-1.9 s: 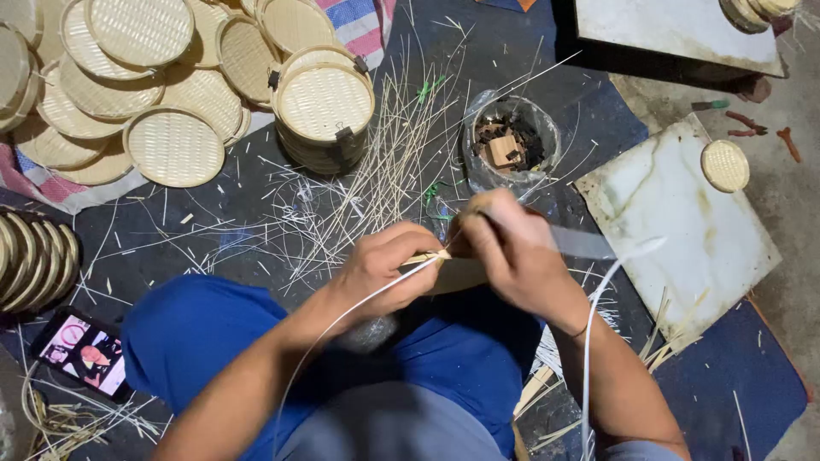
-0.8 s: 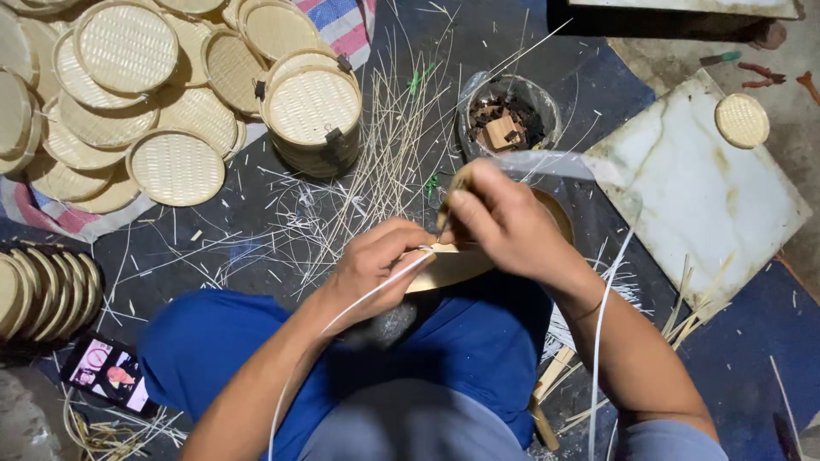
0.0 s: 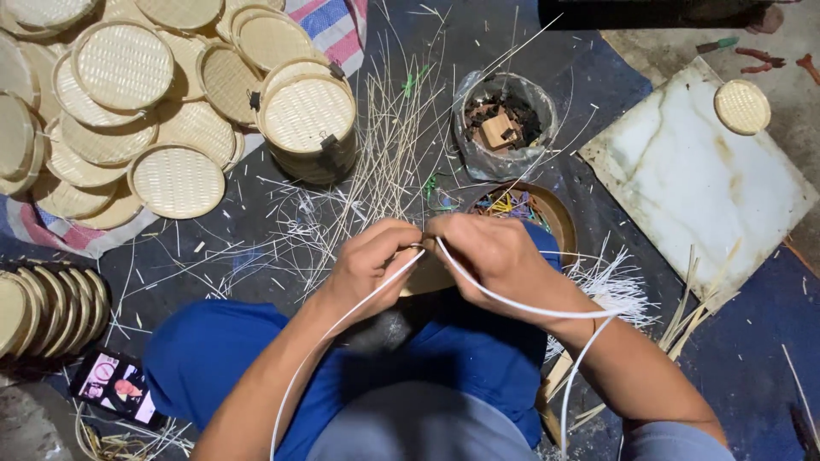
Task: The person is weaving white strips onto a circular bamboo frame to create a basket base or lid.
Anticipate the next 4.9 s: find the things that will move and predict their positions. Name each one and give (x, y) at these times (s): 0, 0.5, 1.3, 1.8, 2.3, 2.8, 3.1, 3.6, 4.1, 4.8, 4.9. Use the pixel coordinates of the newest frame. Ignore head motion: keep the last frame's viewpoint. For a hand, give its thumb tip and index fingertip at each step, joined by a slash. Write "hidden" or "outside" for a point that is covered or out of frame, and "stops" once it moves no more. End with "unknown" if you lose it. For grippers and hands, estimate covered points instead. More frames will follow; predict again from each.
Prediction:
round woven bamboo tray with rim clip: (429, 273) (441, 271) (424, 281) (440, 278) (412, 254) (428, 250) (417, 238) (434, 243) (437, 246) (386, 210) (356, 182)
long white binding strip: (493, 296) (517, 200) (478, 299) (502, 218) (359, 169) (391, 155) (420, 149) (457, 171) (459, 186) (487, 280) (533, 243)
small wooden-handled awl: (429, 241) (438, 216) hidden hidden hidden hidden hidden hidden hidden hidden hidden
left hand: (417, 249)/(419, 239) (423, 256)/(423, 244) (416, 253)/(418, 242) (424, 257)/(423, 247) (353, 201)/(356, 196) (355, 206)/(363, 200) (372, 208)/(373, 196) (400, 226)/(403, 208) (401, 229)/(404, 210) (313, 183)/(308, 173) (270, 159)/(269, 152)
right hand: (437, 250)/(435, 234) (434, 207)/(439, 206) (421, 243)/(430, 233) (428, 220)/(436, 217) (433, 246)/(435, 202) (514, 181)/(502, 166) (429, 238)/(435, 227) (408, 235)/(426, 234) (412, 236)/(425, 232) (528, 360)/(526, 362) unknown

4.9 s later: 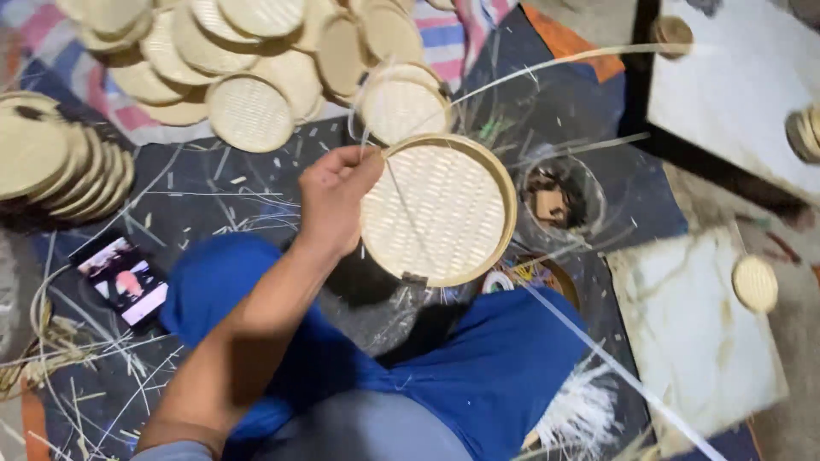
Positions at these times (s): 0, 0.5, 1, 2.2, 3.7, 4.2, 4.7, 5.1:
round woven bamboo tray with rim clip: (437, 211) (427, 223) (513, 318) (505, 320) (518, 283) (428, 171) (448, 250) (439, 361)
long white binding strip: (577, 332) (495, 327) (628, 339) (585, 355) (466, 318) (582, 311) (467, 363) (504, 317)
left hand: (376, 161)/(377, 155) (379, 176)/(384, 162) (502, 322)/(512, 299) (509, 331)/(517, 311) (487, 266)/(495, 249) (369, 121)/(373, 115) (438, 191)/(443, 181) (464, 323)/(449, 276)

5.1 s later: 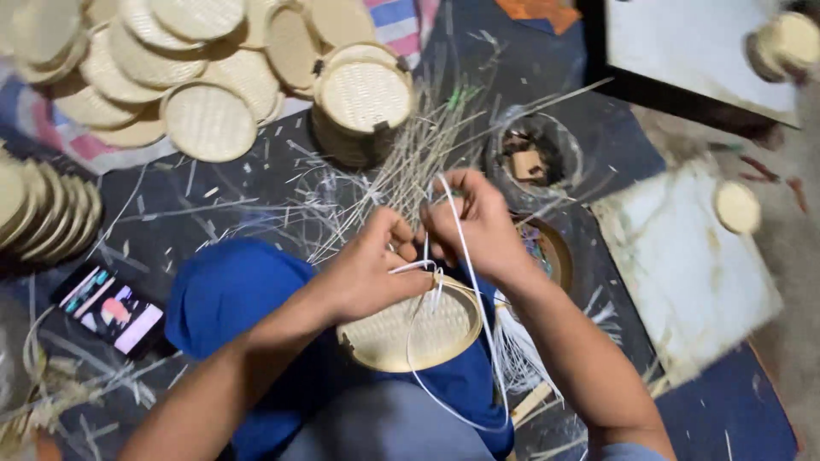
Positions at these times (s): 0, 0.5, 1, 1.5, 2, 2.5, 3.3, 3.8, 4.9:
round woven bamboo tray with rim clip: (410, 324) (424, 316) (401, 313) (397, 319) (396, 317) (393, 315) (391, 317) (393, 315) (401, 322)
long white binding strip: (469, 269) (494, 286) (452, 228) (427, 252) (423, 244) (423, 247) (393, 242) (392, 263) (455, 239)
left hand: (429, 282)/(408, 236) (433, 269)/(435, 235) (387, 253)/(385, 249) (392, 253)/(388, 249) (390, 251)/(388, 250) (394, 250)/(395, 250) (387, 252)/(387, 250) (388, 252)/(392, 245) (400, 259)/(404, 247)
right hand: (433, 209)/(437, 193) (478, 230)/(461, 218) (567, 218)/(566, 207) (440, 282)/(439, 275) (428, 281)/(429, 273) (411, 253)/(408, 251) (406, 261)/(405, 249) (407, 251)/(410, 242) (429, 257)/(423, 243)

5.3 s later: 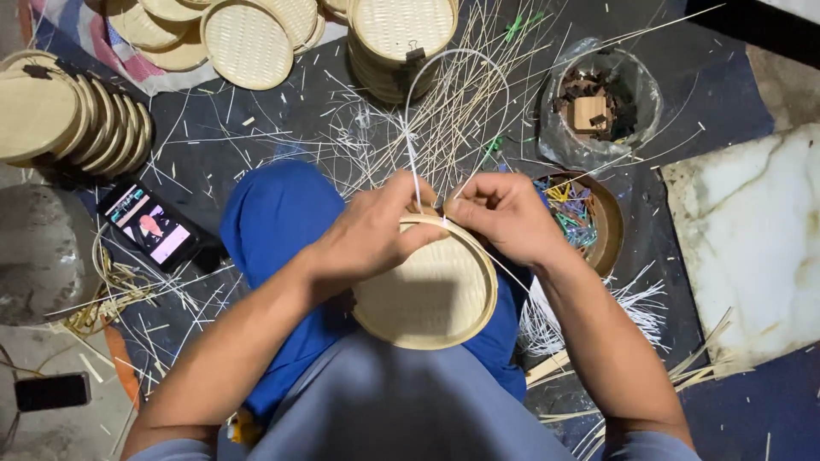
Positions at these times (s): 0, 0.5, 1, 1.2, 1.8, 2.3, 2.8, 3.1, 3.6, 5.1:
round woven bamboo tray with rim clip: (424, 282) (432, 283) (416, 275) (411, 275) (410, 275) (427, 244) (431, 263) (432, 268) (426, 270) (441, 271)
long white binding strip: (413, 154) (460, 196) (501, 203) (467, 187) (435, 204) (488, 137) (444, 168) (420, 186) (380, 214) (383, 226)
left hand: (439, 234)/(427, 194) (443, 238)/(447, 224) (417, 223)/(419, 212) (415, 222)/(416, 211) (413, 228)/(412, 219) (390, 214)/(408, 187) (398, 217)/(414, 204) (403, 224)/(421, 213) (406, 221)/(410, 219) (410, 235)/(422, 226)
right hand: (451, 206)/(451, 209) (469, 225)/(466, 234) (625, 142)/(642, 118) (481, 200)/(488, 192) (454, 203)/(455, 211) (554, 189)/(549, 175) (480, 215)/(479, 200) (458, 213)/(461, 193) (444, 255)/(441, 244) (434, 236)/(421, 244)

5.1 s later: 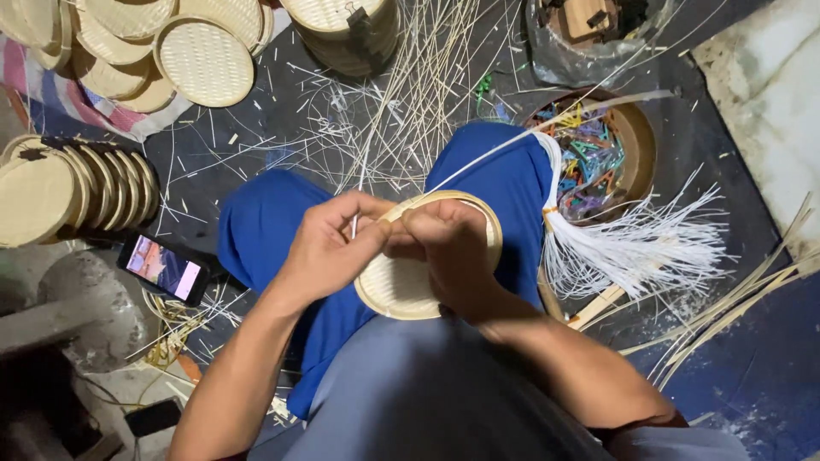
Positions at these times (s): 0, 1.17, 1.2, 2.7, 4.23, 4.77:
long white binding strip: (355, 224) (360, 227) (357, 224) (430, 195) (674, 295) (621, 237)
left hand: (385, 226)/(397, 213) (391, 221)/(401, 201) (391, 220)/(401, 201) (421, 202)/(422, 200) (414, 214)/(418, 202) (420, 216)/(422, 208)
right hand: (411, 221)/(399, 233) (417, 222)/(407, 233) (417, 229)/(416, 245) (444, 196)/(443, 199) unknown

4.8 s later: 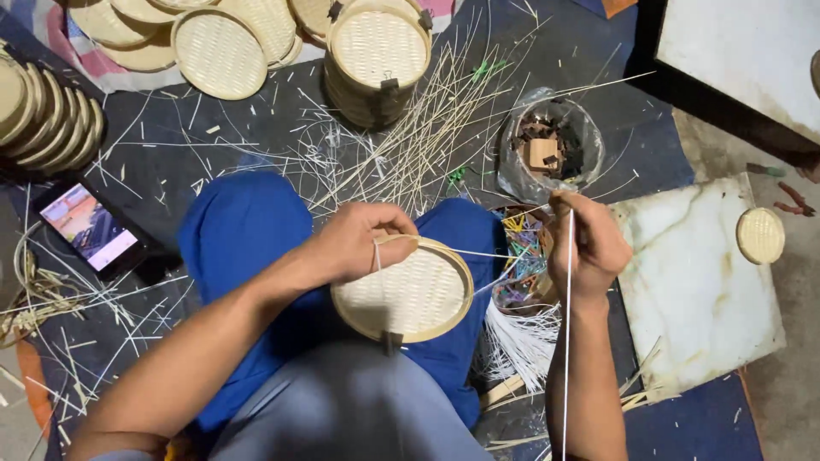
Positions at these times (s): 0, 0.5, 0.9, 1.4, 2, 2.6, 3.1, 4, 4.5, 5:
long white binding strip: (568, 307) (588, 299) (427, 222) (482, 267) (467, 274) (467, 276) (445, 281) (438, 259) (426, 268) (440, 282)
small wooden-handled awl: (553, 211) (591, 214) (448, 218) (453, 219) (448, 216) (447, 228) (446, 224) hidden hidden hidden
left hand: (412, 246)/(412, 241) (416, 248)/(418, 245) (425, 256)/(426, 249) (423, 258)/(427, 249) (421, 258)/(423, 250) (422, 260)/(424, 251) (422, 259)/(423, 252) (422, 256)/(421, 252) (390, 232)/(390, 224) (393, 245)/(395, 234)
right hand: (569, 204)/(567, 195) (601, 199)/(595, 201) (471, 198)/(466, 199) (473, 199)/(469, 192) (456, 206)/(452, 203) (453, 212)/(455, 201) (445, 223)/(449, 210) (422, 222)/(428, 230) (432, 249)/(444, 245) (403, 248)/(409, 257)

